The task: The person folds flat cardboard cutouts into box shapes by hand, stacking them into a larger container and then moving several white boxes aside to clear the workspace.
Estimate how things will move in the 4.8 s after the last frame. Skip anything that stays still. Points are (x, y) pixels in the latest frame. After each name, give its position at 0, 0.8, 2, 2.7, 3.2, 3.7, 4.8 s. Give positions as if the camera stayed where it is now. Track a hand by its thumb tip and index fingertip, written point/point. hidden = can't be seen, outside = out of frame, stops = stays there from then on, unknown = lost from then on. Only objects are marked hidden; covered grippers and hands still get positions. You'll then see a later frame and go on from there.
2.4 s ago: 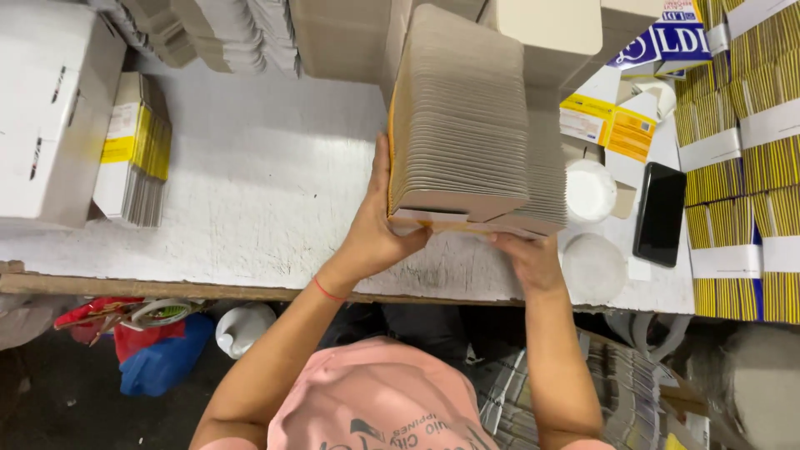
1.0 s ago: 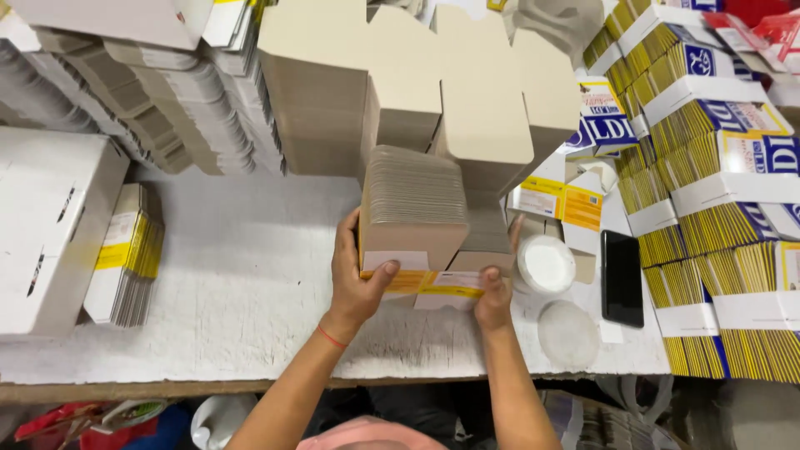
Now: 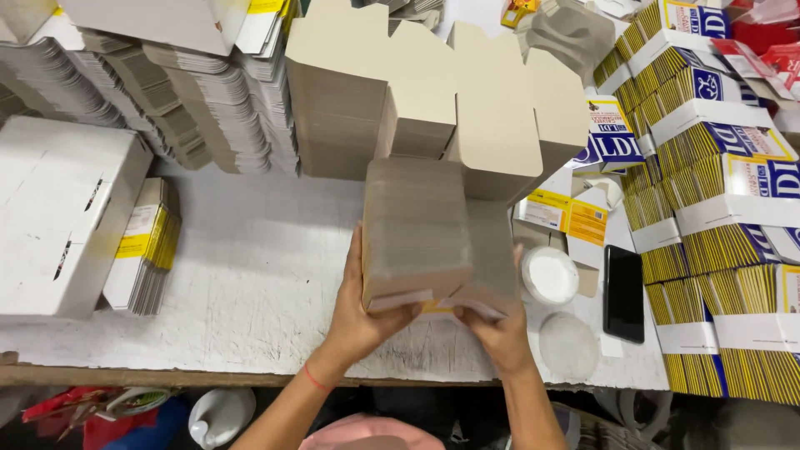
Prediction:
stack of folded yellow-and-white cartons: (438, 238) (431, 274) (344, 336) (336, 332) (380, 300) (434, 261) outside
white box with black marks: (60, 219) (60, 219) (60, 219) (42, 238) (35, 270) (268, 343) (226, 370)
left hand: (420, 312)/(358, 224) (406, 332)/(355, 232) (153, 257)/(71, 208) (115, 241)/(17, 177) (119, 294)/outside (335, 358)/(296, 286) (30, 292)/(18, 285)
right hand: (459, 314)/(480, 268) (460, 332)/(526, 252) (408, 331)/(414, 293) (399, 331)/(412, 288) unknown

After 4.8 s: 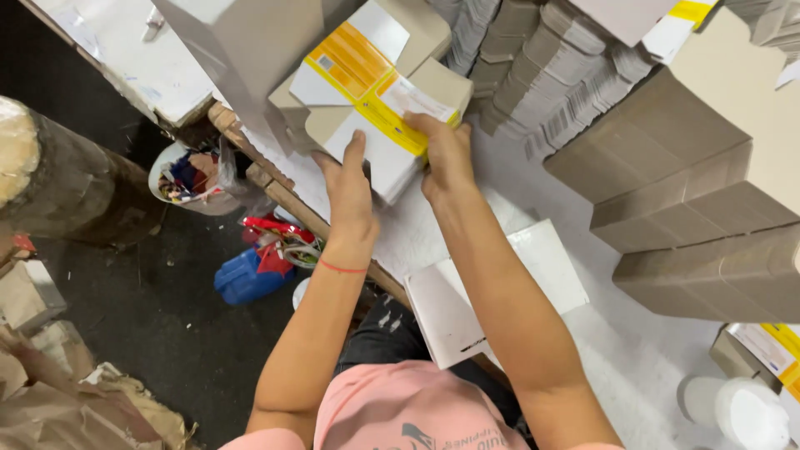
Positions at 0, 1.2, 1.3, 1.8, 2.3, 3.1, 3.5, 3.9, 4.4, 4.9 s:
stack of folded yellow-and-white cartons: (378, 90) (364, 94) (361, 84) (365, 91) (403, 124) stops
white box with black marks: (494, 294) (494, 294) (494, 294) (494, 294) (503, 291) (458, 192) (350, 85) (349, 84) (344, 69) (387, 70)
left hand: (355, 141)/(331, 128) (394, 192)/(362, 201) (392, 188)/(361, 200) (402, 184)/(355, 198) (503, 357)/(513, 270) (454, 260)/(447, 146) (392, 125)/(373, 35) (396, 118)/(378, 36) (416, 111)/(382, 26) (538, 272)/(547, 220)
right hand: (412, 122)/(441, 114) (554, 201)/(547, 175) (591, 242)/(588, 210) (608, 360)/(630, 346) (601, 357)/(626, 345) (599, 358)/(624, 345) (597, 361)/(623, 349) (594, 359)/(619, 346) (595, 355)/(619, 343) (598, 370)/(632, 357)

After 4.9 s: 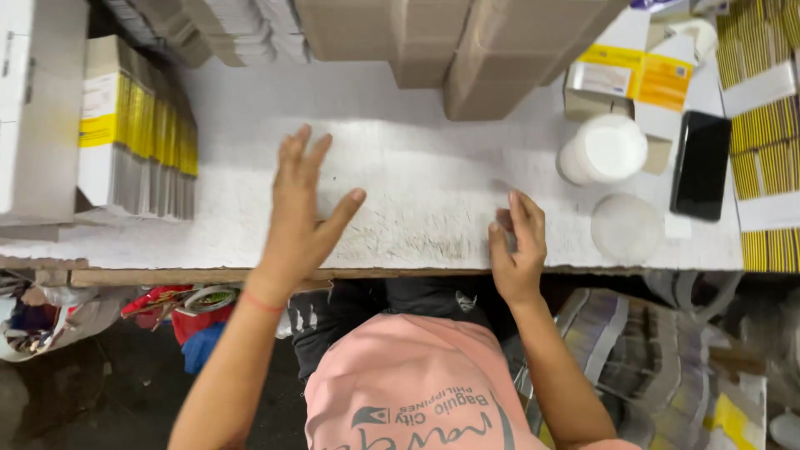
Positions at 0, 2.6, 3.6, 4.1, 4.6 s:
left hand: (357, 194)/(323, 138) (385, 201)/(365, 158) (425, 233)/(395, 178) (431, 235)/(403, 179) (440, 242)/(426, 191)

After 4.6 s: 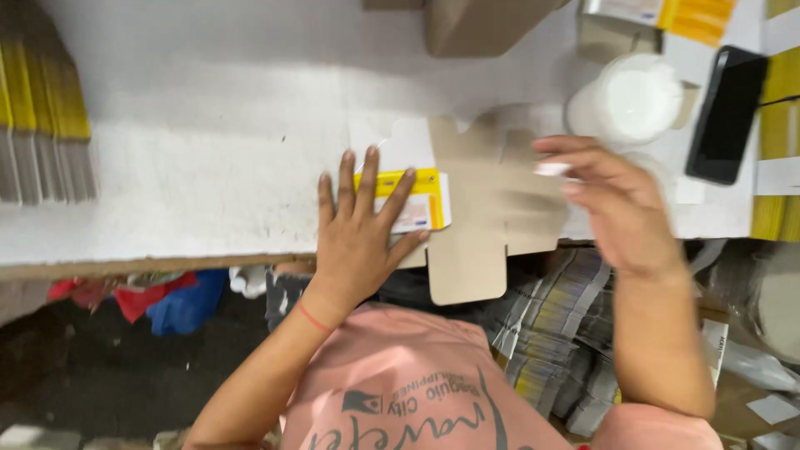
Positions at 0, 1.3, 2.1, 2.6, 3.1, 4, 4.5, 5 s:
yellow-and-white carton blank: (456, 202) (454, 202) (456, 204) (422, 204) (430, 213) (403, 138) hidden hidden
left hand: (426, 233)/(409, 170) (427, 234)/(413, 172) (430, 236)/(412, 172) (444, 235)/(435, 175) (451, 243)/(443, 183) (371, 232)/(359, 174) (416, 228)/(396, 167) (417, 227)/(397, 165)
right hand: (567, 193)/(552, 170) (500, 230)/(485, 197) (543, 218)/(576, 149) (468, 212)/(489, 152) (634, 85)/outside (465, 246)/(497, 187) (460, 212)/(441, 183) (471, 242)/(445, 218)

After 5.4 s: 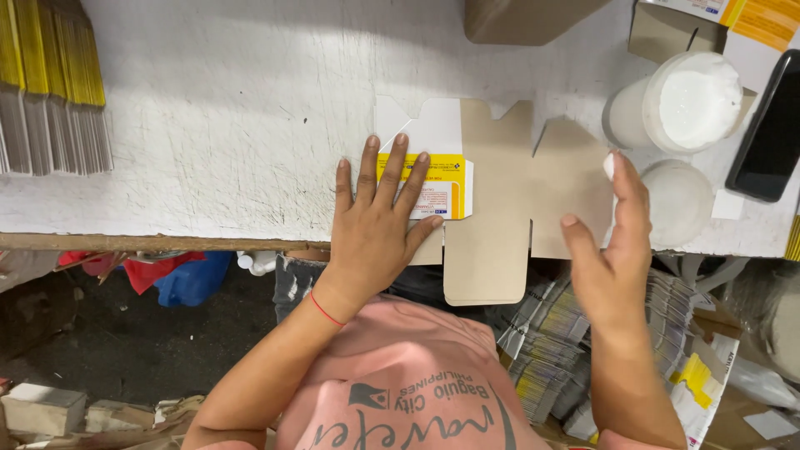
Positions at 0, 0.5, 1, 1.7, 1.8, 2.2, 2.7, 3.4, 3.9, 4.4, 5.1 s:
yellow-and-white carton blank: (475, 195) (475, 194) (475, 194) (454, 194) (455, 197) (449, 193) (449, 202) (421, 118) hidden hidden hidden
yellow-and-white carton blank: hidden hidden hidden hidden hidden hidden hidden (433, 198) (468, 198) (471, 196) (455, 198)
left hand: (440, 220)/(423, 155) (440, 221)/(423, 156) (439, 221)/(423, 156) (438, 219)/(420, 155) (439, 217)/(418, 153) (474, 236)/(469, 169) (473, 245)/(468, 180) (448, 256)/(455, 222) (444, 234)/(419, 150) (443, 225)/(425, 151) (443, 226)/(425, 153)
right hand: (566, 222)/(606, 162) (521, 227)/(514, 189) (502, 212)/(480, 189) (501, 211)/(528, 159) (494, 213)/(522, 160) (508, 205)/(542, 132) outside (490, 238)/(508, 182) (496, 220)/(499, 163) (492, 235)/(469, 210) (511, 222)/(546, 163)

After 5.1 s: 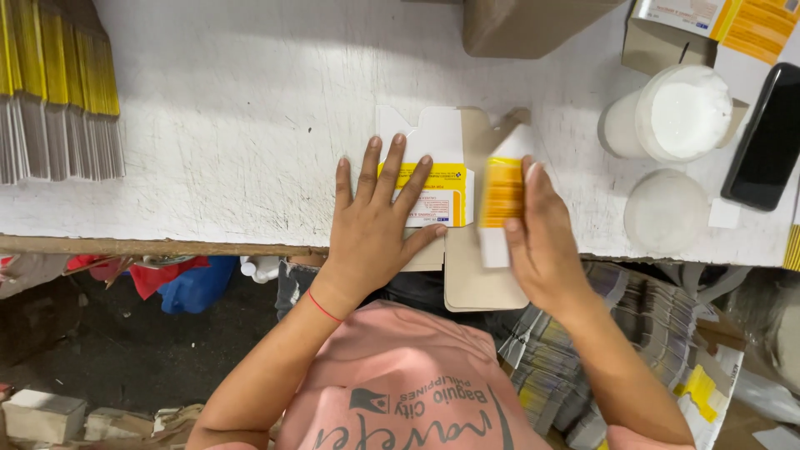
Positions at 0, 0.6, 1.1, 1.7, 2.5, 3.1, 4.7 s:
yellow-and-white carton blank: (456, 201) (454, 205) (450, 204) (417, 118) hidden hidden hidden
yellow-and-white carton blank: hidden hidden hidden (434, 206) (469, 198) (473, 200) (451, 205)
left hand: (445, 229)/(427, 158) (479, 247)/(472, 179) (478, 248)/(469, 179) (452, 254)/(454, 222) (440, 229)/(421, 157) (441, 227)/(423, 157) (472, 243)/(468, 180)
right hand: (511, 224)/(544, 166) (554, 169)/(613, 90) unknown

